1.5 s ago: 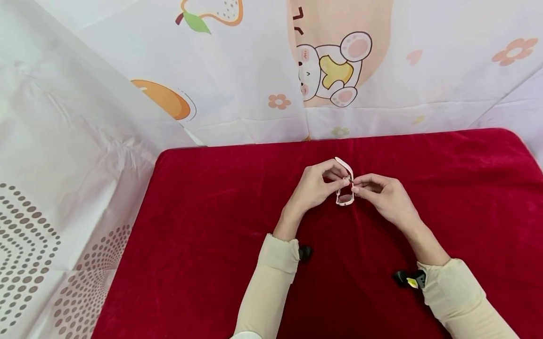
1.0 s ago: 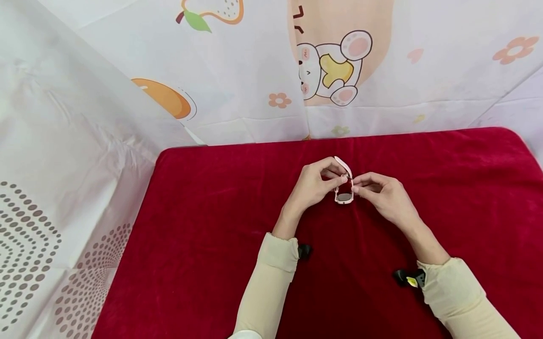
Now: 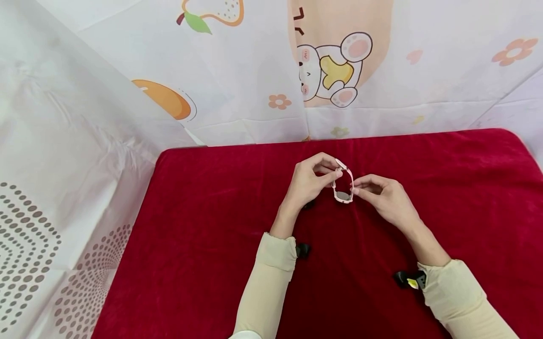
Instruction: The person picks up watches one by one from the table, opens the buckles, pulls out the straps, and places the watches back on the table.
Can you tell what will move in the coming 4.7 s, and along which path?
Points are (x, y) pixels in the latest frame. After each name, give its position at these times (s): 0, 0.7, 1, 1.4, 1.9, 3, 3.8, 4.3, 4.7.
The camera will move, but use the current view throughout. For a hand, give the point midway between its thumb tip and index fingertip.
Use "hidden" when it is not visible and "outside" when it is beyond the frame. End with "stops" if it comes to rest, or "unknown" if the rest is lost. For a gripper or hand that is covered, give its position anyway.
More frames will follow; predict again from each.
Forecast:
pale pink wristwatch: (344, 187) (344, 187) (345, 187) (347, 187) (349, 186) (353, 188) (358, 190) stops
right hand: (352, 190) (353, 188) (355, 187) (359, 184) (363, 177) (368, 172) (375, 177) stops

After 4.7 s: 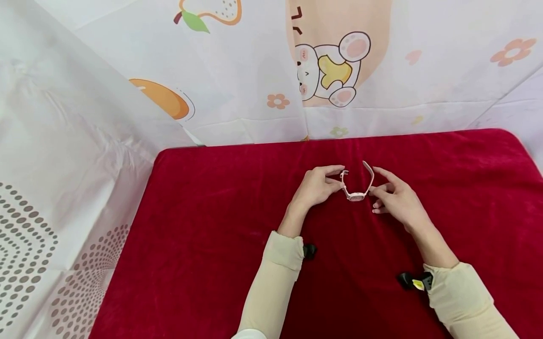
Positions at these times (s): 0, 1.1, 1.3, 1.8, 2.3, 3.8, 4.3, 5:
left hand: (344, 177) (339, 173) (336, 172) (330, 169) (322, 169) (298, 176) (298, 183) (298, 193)
right hand: (374, 178) (370, 183) (370, 184) (373, 180) (374, 177) (355, 181) (345, 184) (335, 190)

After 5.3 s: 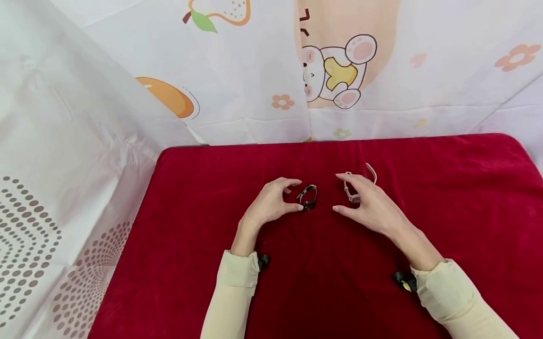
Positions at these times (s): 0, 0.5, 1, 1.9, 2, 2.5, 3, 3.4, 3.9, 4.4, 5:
right hand: (336, 193) (329, 195) (321, 195) (314, 197) stops

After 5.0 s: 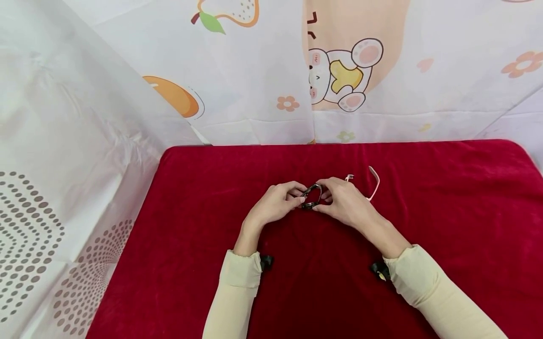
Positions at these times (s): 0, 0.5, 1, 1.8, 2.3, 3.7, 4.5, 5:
right hand: (314, 198) (315, 197) (316, 193) (316, 188) (316, 189) (316, 190) (319, 188) (319, 186)

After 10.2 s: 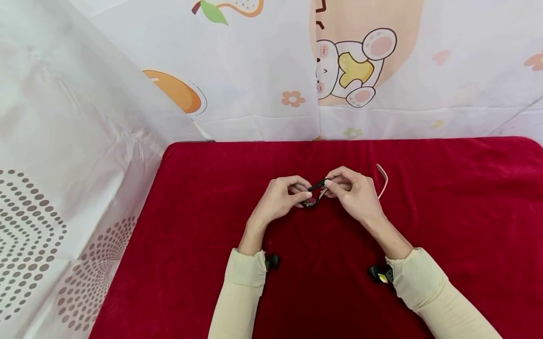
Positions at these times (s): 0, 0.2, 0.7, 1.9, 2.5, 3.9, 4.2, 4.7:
right hand: (324, 182) (325, 181) (323, 182) (322, 183) (325, 182) (334, 173) stops

